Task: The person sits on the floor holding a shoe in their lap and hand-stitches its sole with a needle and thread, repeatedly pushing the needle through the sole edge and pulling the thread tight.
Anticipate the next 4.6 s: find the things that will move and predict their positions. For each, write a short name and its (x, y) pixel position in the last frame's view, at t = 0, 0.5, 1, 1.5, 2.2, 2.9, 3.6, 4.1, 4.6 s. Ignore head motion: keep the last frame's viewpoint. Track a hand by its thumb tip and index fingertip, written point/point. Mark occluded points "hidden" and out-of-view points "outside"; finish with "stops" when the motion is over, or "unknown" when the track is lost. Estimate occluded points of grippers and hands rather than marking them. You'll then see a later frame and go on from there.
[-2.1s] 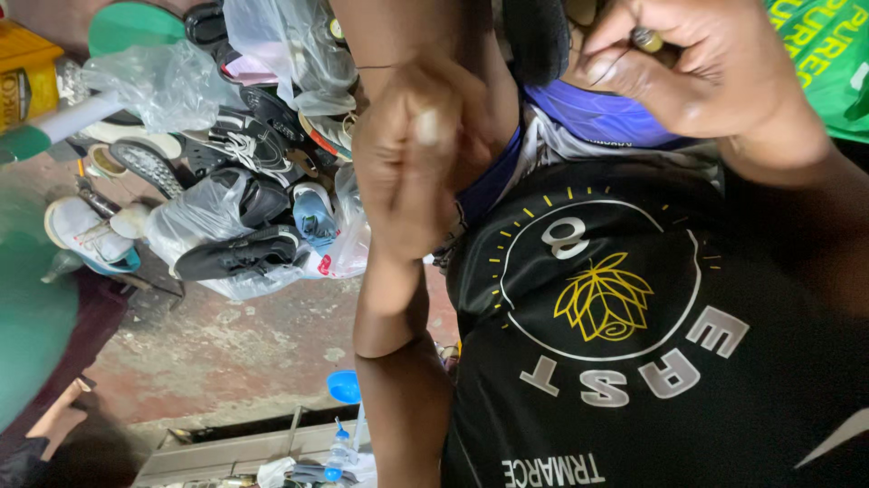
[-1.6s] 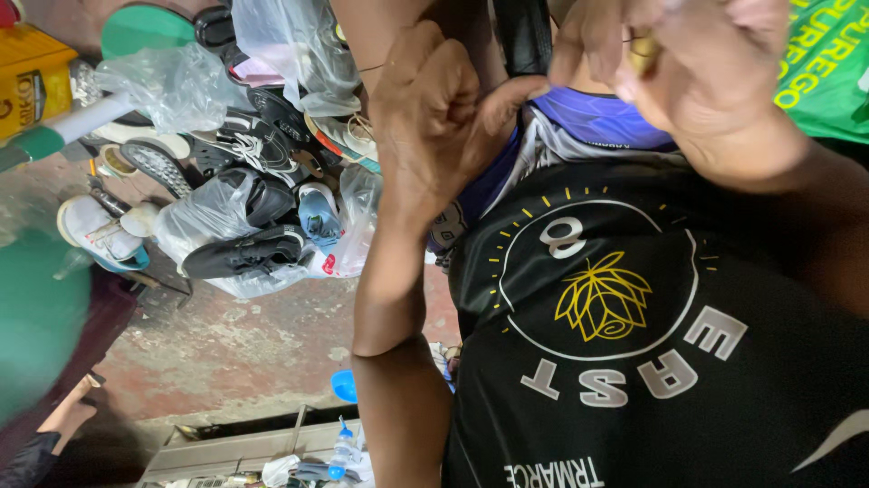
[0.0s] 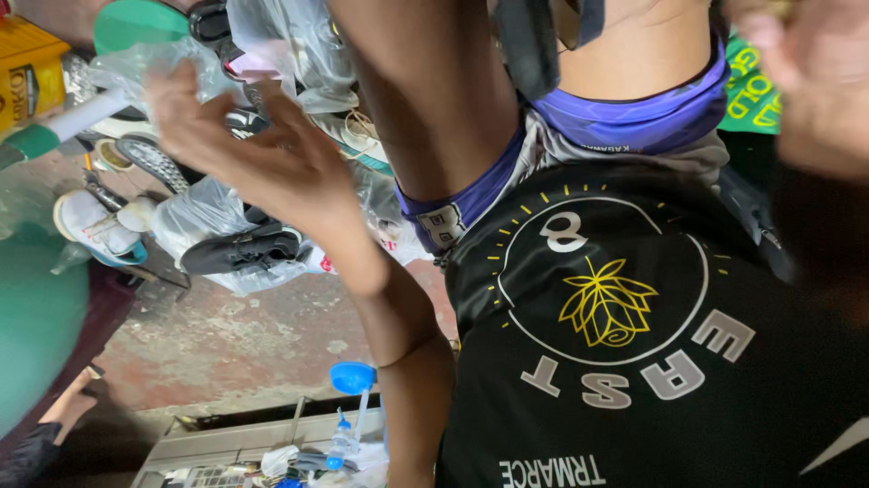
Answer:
black sandal: (543, 41) (497, 24) outside outside outside (516, 6) (550, 1) (572, 1) (571, 13)
stitching awl with yellowish handle: hidden hidden hidden (576, 6) (566, 10) (507, 33) (552, 32) (595, 21) (632, 11)
black stitching thread: (604, 27) (496, 79) (385, 132) stops
left hand: (296, 80)/(257, 80) (506, 66)/outside (571, 10)/outside (573, 24)/outside (573, 30)/outside (540, 60)/outside (562, 54)/outside (586, 73)/outside (595, 88)/(550, 11)

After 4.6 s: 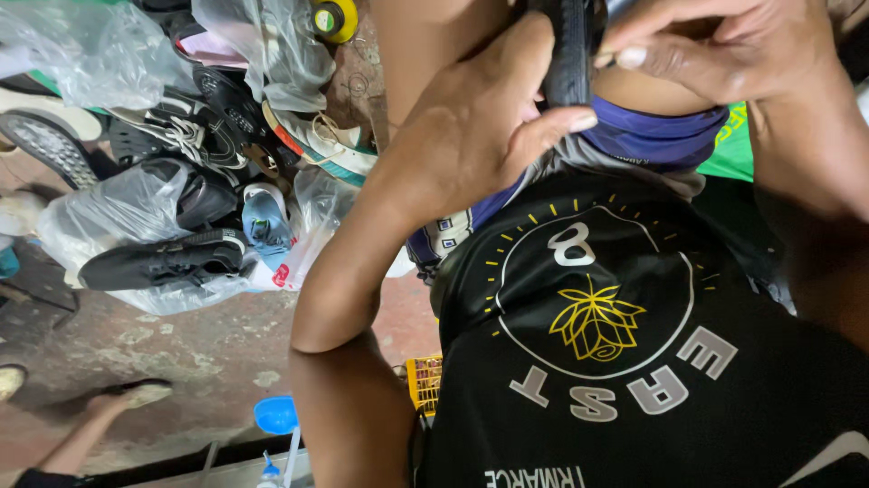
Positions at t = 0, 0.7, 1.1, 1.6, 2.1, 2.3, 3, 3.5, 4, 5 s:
black sandal: (572, 47) (574, 84) (574, 90) (566, 92) (565, 78) (564, 85) (548, 92) (541, 96) (552, 98) (555, 75)
stitching awl with yellowish handle: (603, 60) (598, 104) (595, 113) (586, 122) (579, 118) (581, 117) (566, 116) (556, 111) hidden hidden
black stitching thread: (413, 128) (413, 128) (413, 128) (413, 128) (446, 127) (459, 126) (503, 125) (401, 125) (401, 125) (614, 96)
left hand: (583, 118)/(548, 44) (580, 156)/(553, 88) (573, 161)/(553, 93) (576, 167)/(549, 97) (529, 159)/(485, 120) (469, 135)/(420, 100) (455, 140)/(456, 150) (506, 128)/(504, 105) (524, 122)/(516, 85) (559, 146)/(552, 94)
right hand: (627, 52)/(612, 49) (615, 102)/(609, 97) (604, 109)/(598, 104) (598, 115)/(595, 112) (586, 121)/(584, 112) (592, 112)/(585, 108) (589, 120)/(573, 107) (580, 116)/(571, 109) (575, 130)/(586, 113) (621, 157)/(678, 162)

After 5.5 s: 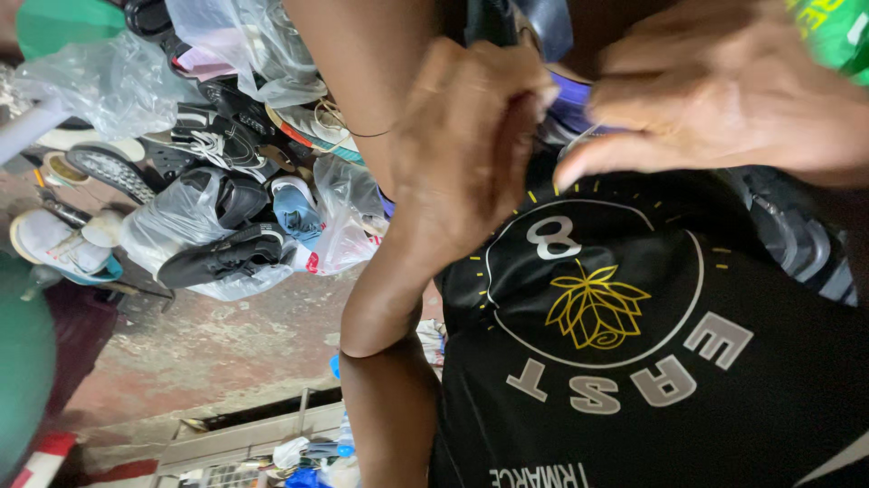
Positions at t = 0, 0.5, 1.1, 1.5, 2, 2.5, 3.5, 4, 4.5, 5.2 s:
black sandal: (523, 24) (502, 51) (491, 49) (490, 50) (486, 29) (540, 29) (521, 39) (526, 44) (536, 50) (519, 67)
stitching awl with yellowish handle: hidden (579, 92) (660, 53) (578, 100) (684, 93) (645, 77) (582, 51) (587, 46) (605, 73) (581, 89)
black stitching thread: (581, 137) (454, 97) (425, 62) (434, 61) (603, 126) (389, 118) (488, 95) (451, 74) (365, 58) (354, 68)
left hand: (537, 87)/(538, 69) (437, 105)/(407, 21) (412, 101)/(389, 31) (418, 99)/(396, 21) (542, 119)/(513, 31) (560, 127)/(486, 23) (433, 126)/(437, 126) (292, 96)/(270, 155) (518, 92)/(483, 65) (478, 84)/(456, 109)
right hand: (595, 165)/(632, 111) (547, 76)/(541, 57) (587, 80)/(576, 64) (535, 88)/(542, 81) (616, 141)/(623, 135) (620, 79)/(618, 54) (511, 105)/(522, 17) (517, 101)/(523, 32) (551, 123)/(565, 5) (528, 134)/(560, 74)

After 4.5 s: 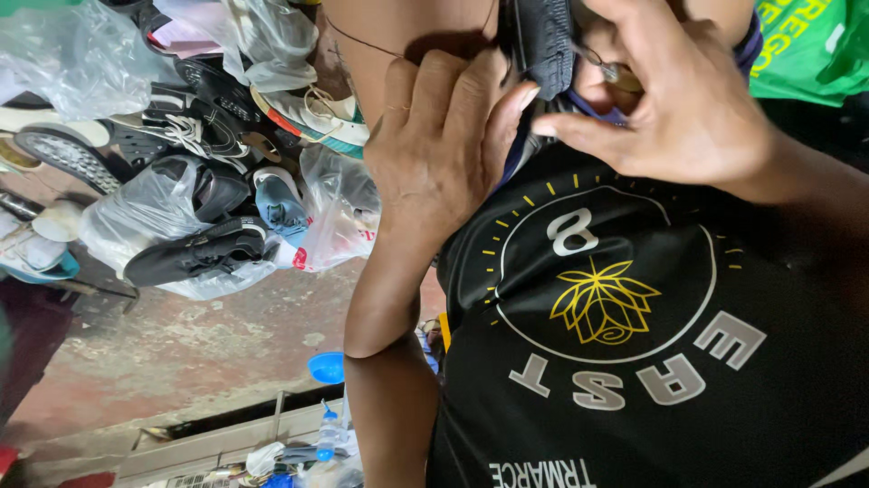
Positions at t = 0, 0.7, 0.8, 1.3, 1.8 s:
black sandal: (546, 45) (525, 62) (537, 60) (538, 50) (553, 45)
stitching awl with yellowish handle: (611, 72) (584, 87) (615, 92) (694, 62) (640, 16)
black stitching thread: (367, 43) (355, 54) (363, 61) (361, 57) (380, 95)
left hand: (524, 87)/(494, 57) (484, 77)/(462, 102) (490, 91)/(465, 103) (536, 85)/(492, 76) (564, 120)/(502, 115)
right hand: (553, 120)/(577, 1) (530, 130)/(564, 71) (562, 115)/(586, 101) (733, 8)/(685, 58) (597, 14)/(605, 66)

